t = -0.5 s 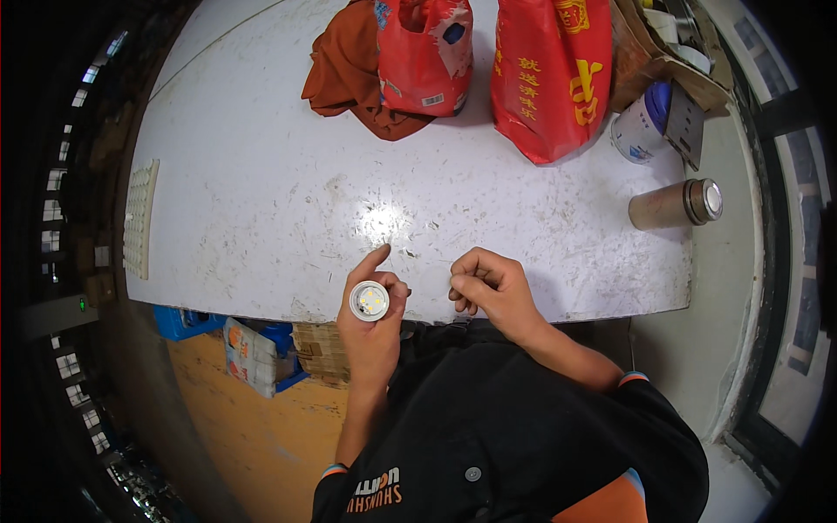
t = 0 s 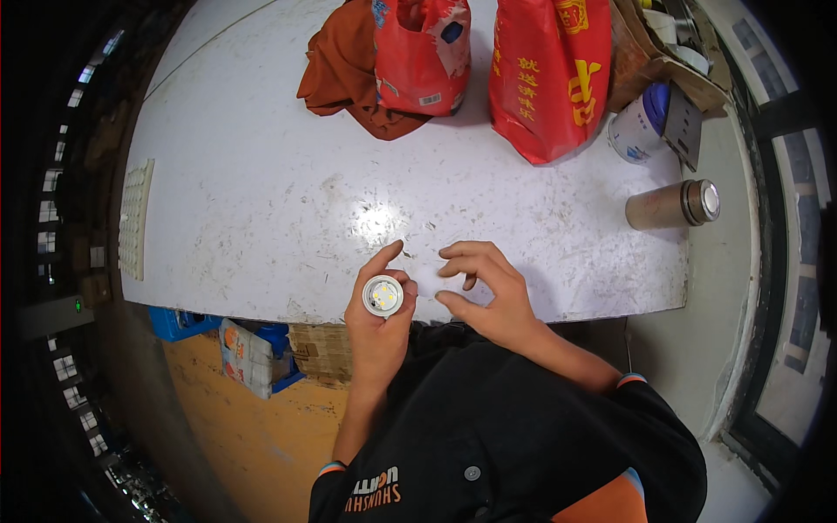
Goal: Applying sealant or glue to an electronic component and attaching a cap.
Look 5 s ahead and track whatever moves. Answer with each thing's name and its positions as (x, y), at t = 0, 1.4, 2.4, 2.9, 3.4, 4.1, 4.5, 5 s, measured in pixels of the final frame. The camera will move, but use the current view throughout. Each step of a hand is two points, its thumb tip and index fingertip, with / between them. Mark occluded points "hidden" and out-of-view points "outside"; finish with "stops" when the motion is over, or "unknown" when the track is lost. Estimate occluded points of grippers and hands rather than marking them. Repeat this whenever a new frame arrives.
round white LED component: (383, 295) (411, 280) (386, 289) (401, 298) (397, 305) (400, 331) (402, 341) (411, 328)
translucent white disc cap: hidden (449, 284) (442, 291) (445, 284) (441, 296) (443, 312) (447, 322) (428, 331)
left hand: (411, 287)/(396, 248) (438, 276)/(428, 241) (417, 284)/(403, 254) (422, 293)/(410, 258) (424, 297)/(409, 257) (429, 315)/(409, 273) (433, 325)/(411, 283) (426, 321)/(414, 278)
right hand: (448, 287)/(451, 271) (464, 272)/(458, 287) (459, 280)/(441, 279) (462, 261)/(456, 272) (459, 275)/(446, 284) (457, 275)/(452, 294) (455, 301)/(436, 315) (431, 349)/(424, 326)

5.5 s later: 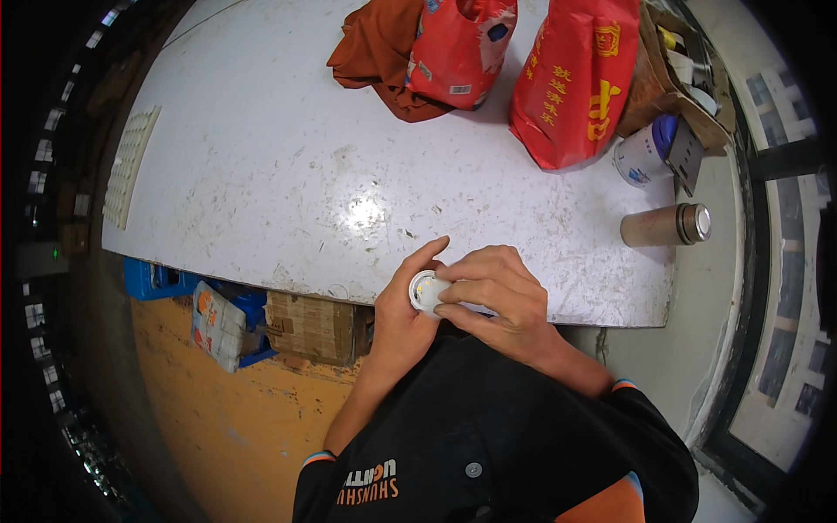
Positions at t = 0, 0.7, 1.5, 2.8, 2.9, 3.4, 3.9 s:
round white LED component: (426, 292) (429, 288) (438, 292) (421, 297) (407, 288) (376, 295) (446, 410)
translucent white disc cap: (435, 295) (441, 304) (441, 289) (421, 296) (406, 287) (378, 295) (447, 407)
left hand: (446, 288)/(440, 243) (457, 290)/(448, 240) (447, 288)/(447, 238) (438, 292)/(437, 257) (429, 286)/(430, 250) (408, 299)/(419, 264) (463, 415)/(501, 410)
right hand: (445, 308)/(454, 292) (445, 329)/(461, 294) (451, 308)/(451, 280) (449, 326)/(426, 300) (438, 326)/(417, 295) (426, 319)/(412, 291) (489, 493)/(508, 481)

